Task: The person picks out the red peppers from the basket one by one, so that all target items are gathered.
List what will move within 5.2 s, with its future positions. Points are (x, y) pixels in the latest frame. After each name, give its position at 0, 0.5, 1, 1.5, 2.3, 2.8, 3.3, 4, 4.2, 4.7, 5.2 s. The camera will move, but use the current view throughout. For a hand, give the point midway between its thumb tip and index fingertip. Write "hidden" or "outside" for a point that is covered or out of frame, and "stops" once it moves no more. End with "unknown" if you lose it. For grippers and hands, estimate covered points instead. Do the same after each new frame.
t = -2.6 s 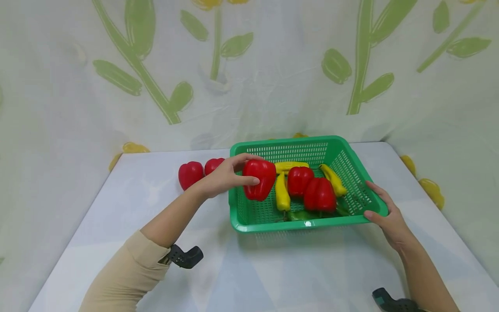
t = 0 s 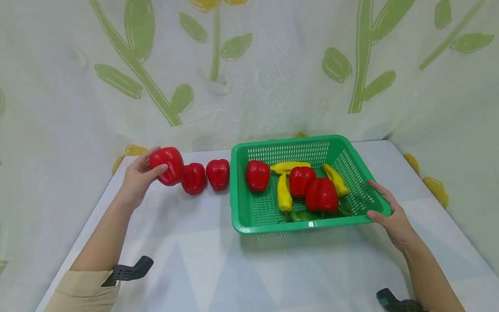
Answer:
red bell pepper: (167, 166) (157, 174) (164, 180) stops
left hand: (160, 155) (150, 165) (157, 172) (157, 170) (153, 158) (173, 152) (199, 155) (236, 155) (245, 152) (261, 158) (261, 163)

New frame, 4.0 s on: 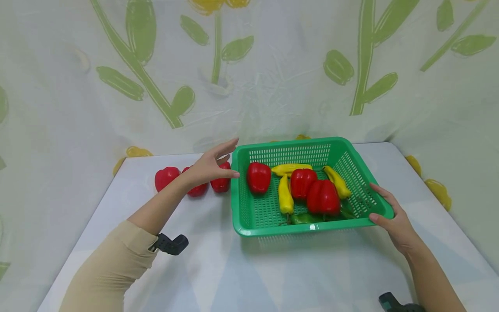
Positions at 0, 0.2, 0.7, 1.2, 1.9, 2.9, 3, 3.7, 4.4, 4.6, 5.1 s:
red bell pepper: (259, 178) (259, 178) (259, 178) (260, 179) (266, 186) (270, 186) (268, 180) (259, 183) (232, 187) (221, 193) (204, 210)
left hand: (237, 157) (246, 154) (262, 160) (262, 165) (267, 183) (270, 183) (268, 179) (258, 180) (230, 185) (219, 192) (200, 210)

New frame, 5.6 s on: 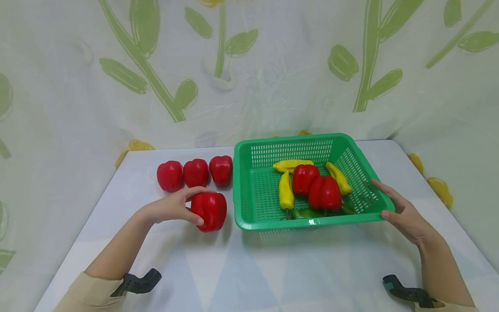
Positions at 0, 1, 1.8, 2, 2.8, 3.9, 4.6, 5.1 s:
red bell pepper: (209, 211) (224, 204) (225, 201) (227, 197) stops
left hand: (205, 210) (219, 202) (215, 196) (211, 192) (216, 174) (261, 157) (284, 154) (296, 159)

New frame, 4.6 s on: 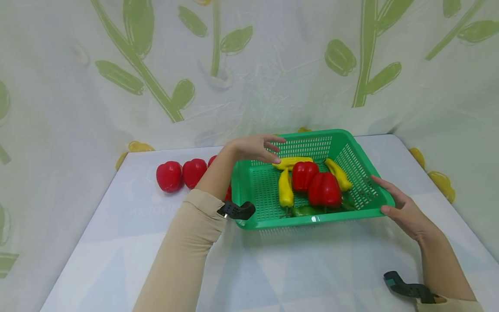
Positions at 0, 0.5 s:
left hand: (282, 152) (294, 156)

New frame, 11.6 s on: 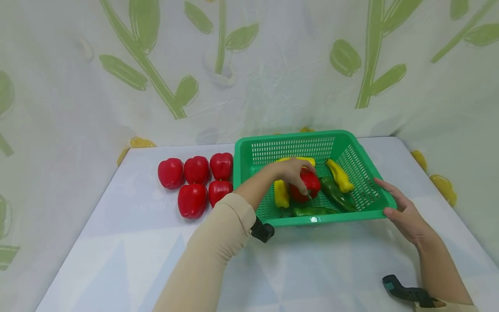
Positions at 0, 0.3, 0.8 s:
red bell pepper: (305, 185) (303, 181) (289, 172)
left hand: (311, 183) (306, 178) (292, 169)

